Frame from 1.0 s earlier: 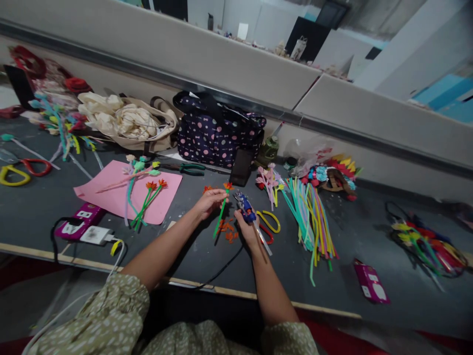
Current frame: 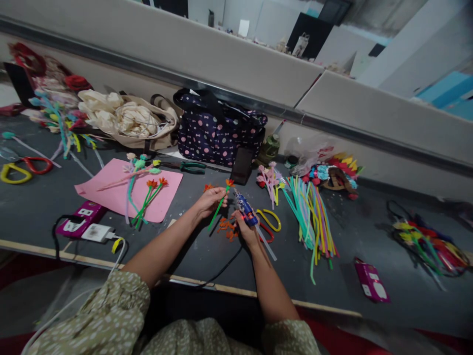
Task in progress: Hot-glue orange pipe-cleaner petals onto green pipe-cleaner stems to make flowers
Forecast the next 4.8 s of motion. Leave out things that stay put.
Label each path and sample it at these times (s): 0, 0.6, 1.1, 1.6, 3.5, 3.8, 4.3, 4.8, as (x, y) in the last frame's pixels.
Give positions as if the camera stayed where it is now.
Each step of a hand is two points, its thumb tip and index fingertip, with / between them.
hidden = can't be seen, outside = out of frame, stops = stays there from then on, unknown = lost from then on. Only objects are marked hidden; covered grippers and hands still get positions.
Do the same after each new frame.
blue hot glue gun: (246, 210) (245, 210) (245, 210) (245, 209) (246, 209) (245, 209) (251, 204) (235, 209)
green pipe-cleaner stem with orange flower head: (220, 206) (222, 209) (221, 211) (222, 211) (221, 210) (220, 211) (214, 198) (211, 196)
left hand: (230, 192)/(228, 193) (229, 193)/(228, 194) (231, 195)/(229, 197) (231, 195)/(230, 198) (232, 196)/(229, 197) (231, 196)/(229, 197) (221, 184)/(219, 186) (215, 182)/(212, 183)

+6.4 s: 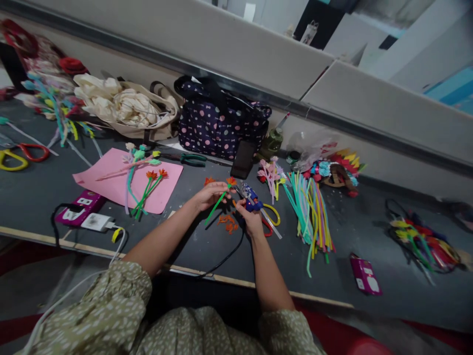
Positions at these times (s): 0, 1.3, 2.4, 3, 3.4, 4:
blue hot glue gun: (252, 200) (261, 199) stops
green pipe-cleaner stem with orange flower head: (219, 202) (222, 207) (220, 214) stops
left hand: (229, 189)/(227, 189) (234, 197)/(231, 198) (238, 206)/(234, 207) stops
right hand: (238, 204)/(241, 203) (244, 201)/(247, 198) (247, 200)/(252, 200) (246, 200)/(249, 201) stops

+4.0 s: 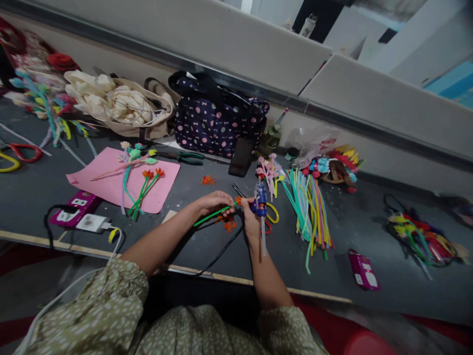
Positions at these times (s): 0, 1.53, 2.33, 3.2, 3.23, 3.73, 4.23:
blue hot glue gun: (260, 200) (264, 198) (232, 202) (245, 197) (245, 197) (250, 200) (242, 201)
green pipe-cleaner stem with orange flower head: (217, 213) (219, 202) (214, 192) (213, 195) (213, 195) (215, 198) (217, 199)
left hand: (236, 205)/(232, 207) (230, 192)/(227, 192) (222, 178)/(219, 179) (223, 181)/(221, 182) (224, 181)/(221, 182) (227, 184)/(223, 186) (228, 186)/(225, 188)
right hand: (245, 199)/(247, 202) (252, 196)/(250, 199) (228, 211)/(231, 208) (234, 203)/(236, 205) (234, 204)/(236, 205) (239, 200)/(237, 201) (231, 204)/(233, 205)

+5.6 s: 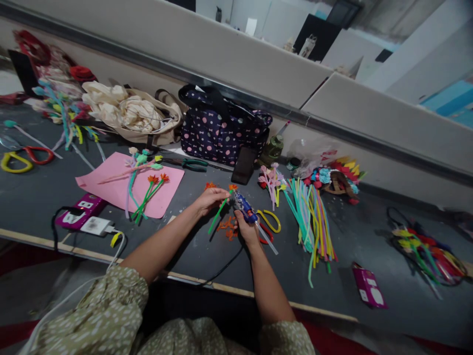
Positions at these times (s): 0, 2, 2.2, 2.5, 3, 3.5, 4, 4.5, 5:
blue hot glue gun: (245, 208) (233, 208) (237, 207) (255, 204) (255, 204) (231, 210) (257, 204) stops
green pipe-cleaner stem with orange flower head: (221, 208) (216, 196) (215, 198) (218, 203) (218, 206) (215, 201) (216, 206) (214, 211) (212, 214)
left hand: (232, 195)/(229, 197) (223, 184)/(220, 184) (222, 184)/(220, 185) (227, 189)/(224, 190) (230, 194)/(227, 194) (224, 187)/(222, 188) (229, 193)/(225, 194) (231, 201)/(229, 202) (229, 210)/(227, 211)
right hand: (235, 210)/(236, 216) (231, 216)/(234, 213) (233, 215)/(235, 213) (242, 208)/(244, 209) (242, 208)/(243, 208) (231, 216)/(233, 215) (242, 207)/(244, 208) stops

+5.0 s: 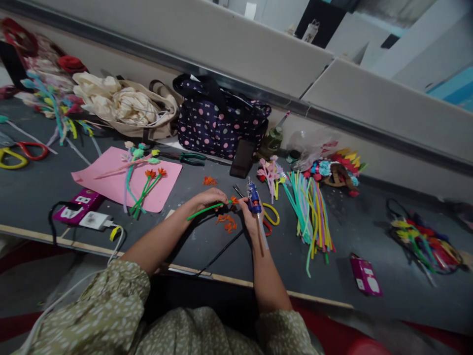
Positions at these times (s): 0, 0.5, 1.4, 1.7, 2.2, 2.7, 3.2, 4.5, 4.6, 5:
blue hot glue gun: (253, 198) (251, 200) (249, 201) (249, 201) (253, 201) (264, 199) (260, 198) (246, 201) stops
green pipe-cleaner stem with orange flower head: (210, 208) (209, 209) (210, 210) (211, 210) (212, 209) (221, 200) (217, 191) (218, 191) (218, 191) (220, 195)
left hand: (227, 203)/(226, 205) (227, 205)/(225, 207) (229, 206)/(227, 207) (228, 206)/(228, 207) (232, 205)/(229, 205) (229, 189)/(226, 191) (224, 183)/(219, 181) stops

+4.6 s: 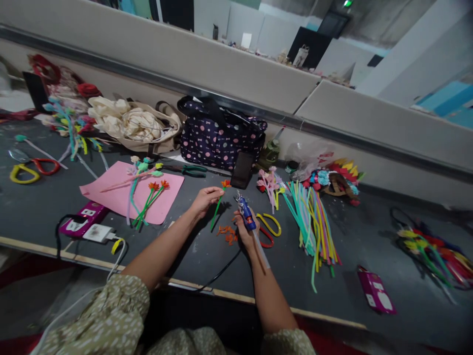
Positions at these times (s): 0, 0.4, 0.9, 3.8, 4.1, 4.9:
blue hot glue gun: (246, 213) (248, 211) (246, 211) hidden (242, 213) (237, 211)
green pipe-cleaner stem with orange flower head: (219, 202) (221, 206) (220, 208) (223, 215) (223, 215) (215, 204)

